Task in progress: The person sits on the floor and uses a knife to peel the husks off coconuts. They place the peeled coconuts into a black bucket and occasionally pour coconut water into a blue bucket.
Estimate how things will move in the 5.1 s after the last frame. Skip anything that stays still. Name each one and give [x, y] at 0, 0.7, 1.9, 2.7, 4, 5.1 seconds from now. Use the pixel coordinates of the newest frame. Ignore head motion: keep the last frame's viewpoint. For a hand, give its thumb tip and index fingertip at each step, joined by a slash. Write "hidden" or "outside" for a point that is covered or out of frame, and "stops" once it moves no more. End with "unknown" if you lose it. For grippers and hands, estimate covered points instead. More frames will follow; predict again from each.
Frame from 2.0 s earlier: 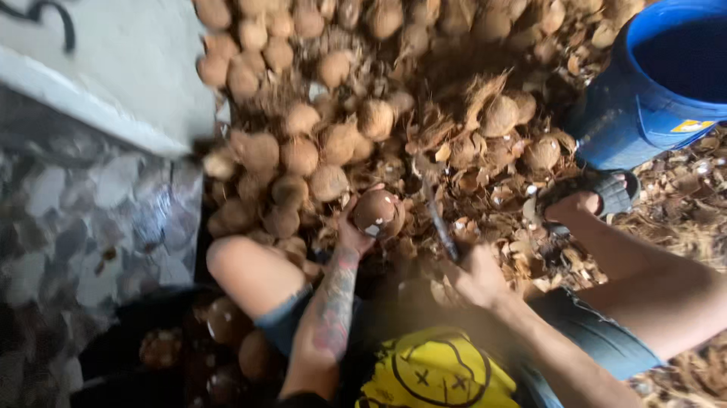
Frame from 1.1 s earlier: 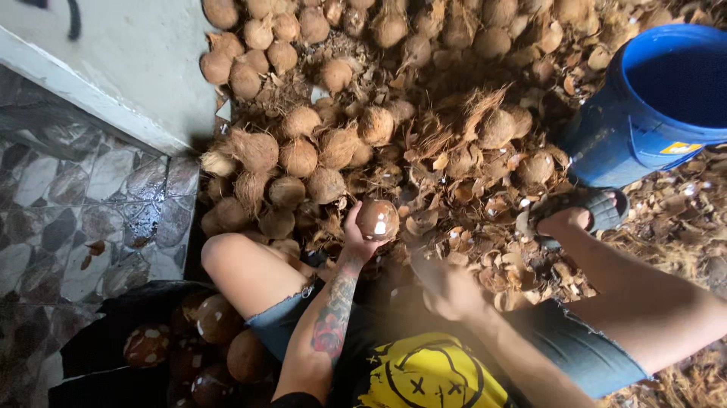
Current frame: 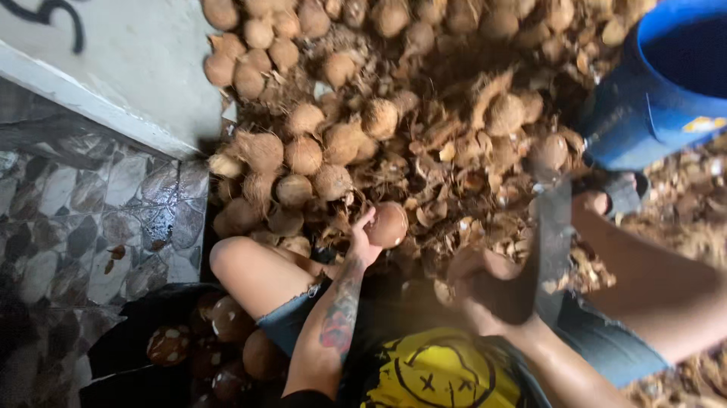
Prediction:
smooth brown coconut with white spots: [386, 224] [379, 228] [385, 223] [382, 220] [376, 212] [384, 222]
large curved knife: [553, 249] [479, 300] [440, 242] [401, 244] [440, 223] [437, 236]
left hand: [374, 215]/[384, 215] [364, 210]/[377, 214] [369, 207]/[375, 207] [388, 228]/[381, 206] [345, 198]/[368, 181] [370, 203]/[376, 205]
right hand: [498, 248]/[484, 264] [437, 307]/[437, 281] [442, 294]/[445, 289] [429, 300]/[421, 279] [454, 273]/[463, 274] [436, 277]/[449, 280]

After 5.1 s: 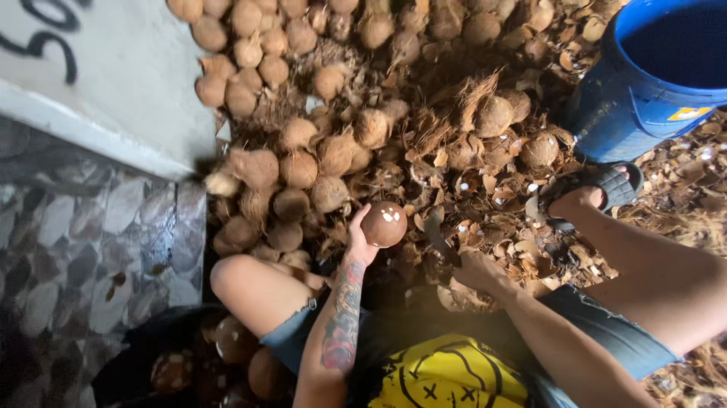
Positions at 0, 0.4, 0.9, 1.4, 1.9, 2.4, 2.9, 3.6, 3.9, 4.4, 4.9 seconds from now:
smooth brown coconut with white spots: [384, 223] [381, 235] [380, 233] [220, 232] [164, 345] stops
large curved knife: [437, 235] [432, 215] hidden hidden hidden hidden [458, 229] stops
hairy brown coconut: [463, 152] [463, 152] [463, 152] [463, 152] [463, 152] [463, 152] [463, 152] [463, 152] [463, 152] [463, 152] [477, 170]
left hand: [369, 205]/[376, 207] [372, 211]/[368, 223] [378, 206]/[379, 212] [168, 253]/[190, 228] [111, 388]/[158, 348] [112, 391]/[152, 356] [134, 215]/[167, 208] [426, 159]/[416, 155] [437, 160]/[430, 154] [364, 177]/[359, 178] [382, 182]/[375, 171]
right hand: [438, 276]/[452, 278] [445, 256]/[449, 238] [404, 220]/[406, 216] [247, 231]/[240, 202] [176, 337]/[169, 318] [183, 322]/[174, 314] [269, 132]/[262, 127] [489, 206]/[488, 209] [470, 165]/[482, 162] [464, 151]/[473, 155] [464, 166]/[496, 159]

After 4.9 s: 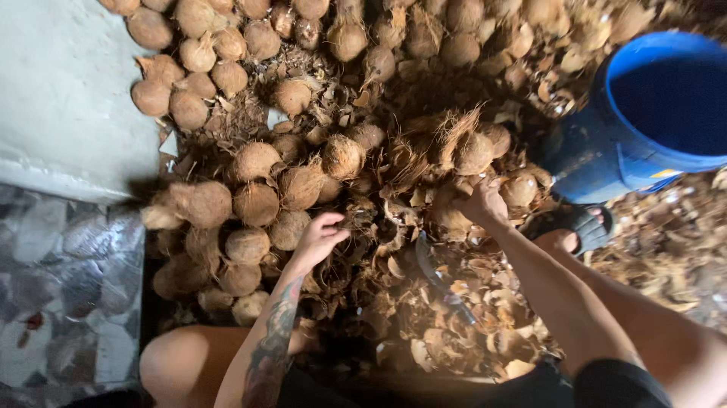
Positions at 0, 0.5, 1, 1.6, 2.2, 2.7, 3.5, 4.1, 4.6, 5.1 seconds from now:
large curved knife: [435, 275] [435, 275] [435, 275] [435, 275] [425, 263] [420, 273] [411, 295] [395, 285] [392, 309] outside
hairy brown coconut: [454, 212] [411, 298] [344, 254] [353, 255] [361, 274] [346, 275] [340, 283] [350, 282] [344, 278] [347, 285]
left hand: [353, 237]/[345, 221] [409, 348]/[418, 272] [331, 275]/[341, 247] [353, 271]/[342, 243] [340, 264]/[355, 260] [311, 264]/[336, 253] [323, 273]/[340, 267] [320, 272]/[357, 270] [315, 269]/[340, 265] [325, 277]/[350, 271]
right hand: [441, 212]/[475, 203] [431, 289]/[443, 289] [502, 225]/[496, 231] [406, 221]/[405, 227] [414, 296]/[422, 281] [421, 309]/[431, 289] [403, 397]/[415, 390] [397, 389]/[405, 387] [406, 392]/[407, 391] outside

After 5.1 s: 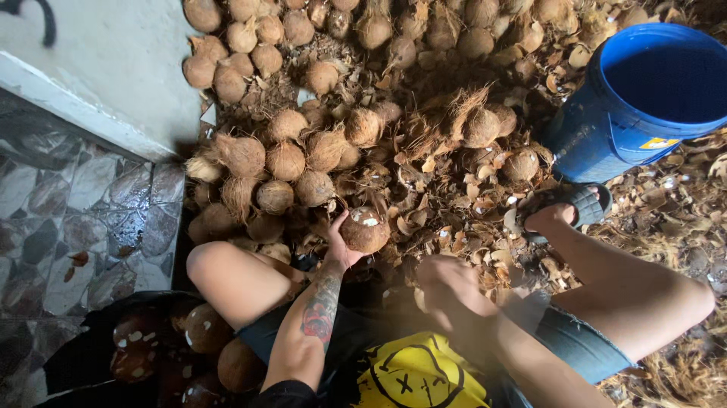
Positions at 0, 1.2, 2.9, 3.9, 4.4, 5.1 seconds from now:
large curved knife: [517, 317] [448, 227] [593, 316] [408, 253] stops
left hand: [348, 214]/[369, 216] [352, 211]/[363, 208] [352, 207]/[369, 211] [339, 201]/[364, 201] [352, 206]/[361, 208] [344, 210]/[353, 211]
right hand: [429, 295]/[422, 310] [422, 288]/[421, 294] [445, 283]/[435, 288] [419, 289]/[423, 308] [418, 293]/[415, 288] [398, 308]/[399, 285]

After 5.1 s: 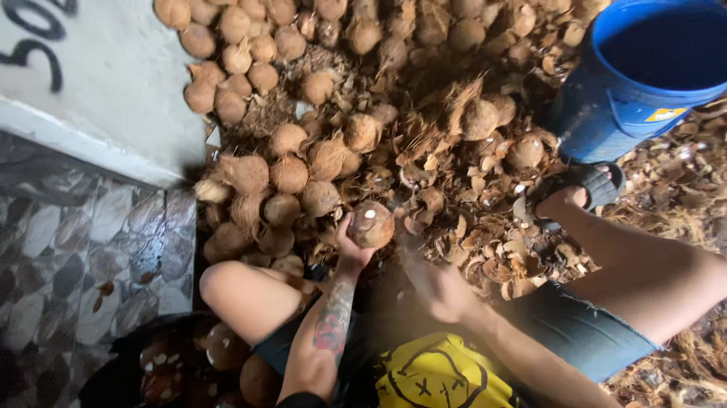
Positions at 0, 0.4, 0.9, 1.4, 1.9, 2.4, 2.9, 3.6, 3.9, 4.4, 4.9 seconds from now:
large curved knife: [411, 249] [436, 226] [433, 238] [414, 250] [419, 230] [422, 222] [410, 250] [421, 260] [435, 236] [426, 215] [422, 248]
left hand: [350, 215]/[359, 216] [358, 211]/[374, 213] [342, 206]/[359, 203] [360, 209]/[370, 211] [365, 210]/[377, 211] [330, 204]/[356, 197] [363, 208]/[373, 212] [358, 213]/[372, 213] [359, 217]/[372, 219] [336, 217]/[356, 212] [358, 210]/[368, 212]
right hand: [409, 309]/[409, 286] [426, 294]/[438, 294] [423, 294]/[426, 285] [417, 299]/[414, 299] [418, 305]/[426, 324] [424, 286]/[431, 292] [412, 300]/[419, 290] [417, 294]/[415, 297] [426, 298]/[433, 299] [421, 282]/[432, 280] [425, 289]/[418, 286]

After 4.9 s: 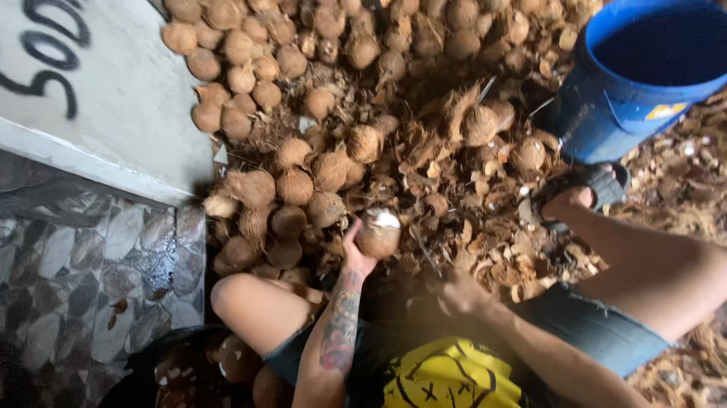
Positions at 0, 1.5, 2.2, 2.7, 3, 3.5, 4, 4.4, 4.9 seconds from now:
large curved knife: [425, 252] [426, 242] [430, 244] [426, 240] [421, 221] [413, 235] [406, 250] [413, 243] [615, 294]
hairy brown coconut: [377, 233] [388, 238] [377, 236] [378, 237] [380, 227] [380, 232] [378, 239] [379, 228] [382, 255]
left hand: [361, 218]/[371, 220] [368, 227]/[381, 225] [352, 225]/[369, 221] [362, 226]/[373, 226] [355, 215]/[368, 215] [352, 217]/[370, 218] [364, 221]/[379, 228] [353, 219]/[369, 218] [369, 236]/[377, 239]
right hand: [430, 292]/[423, 290] [420, 285]/[424, 289] [431, 291]/[434, 293] [434, 303]/[433, 298] [435, 301]/[438, 287] [429, 295]/[434, 294] [426, 304]/[423, 287] [425, 300]/[427, 315] [455, 295]/[460, 305]

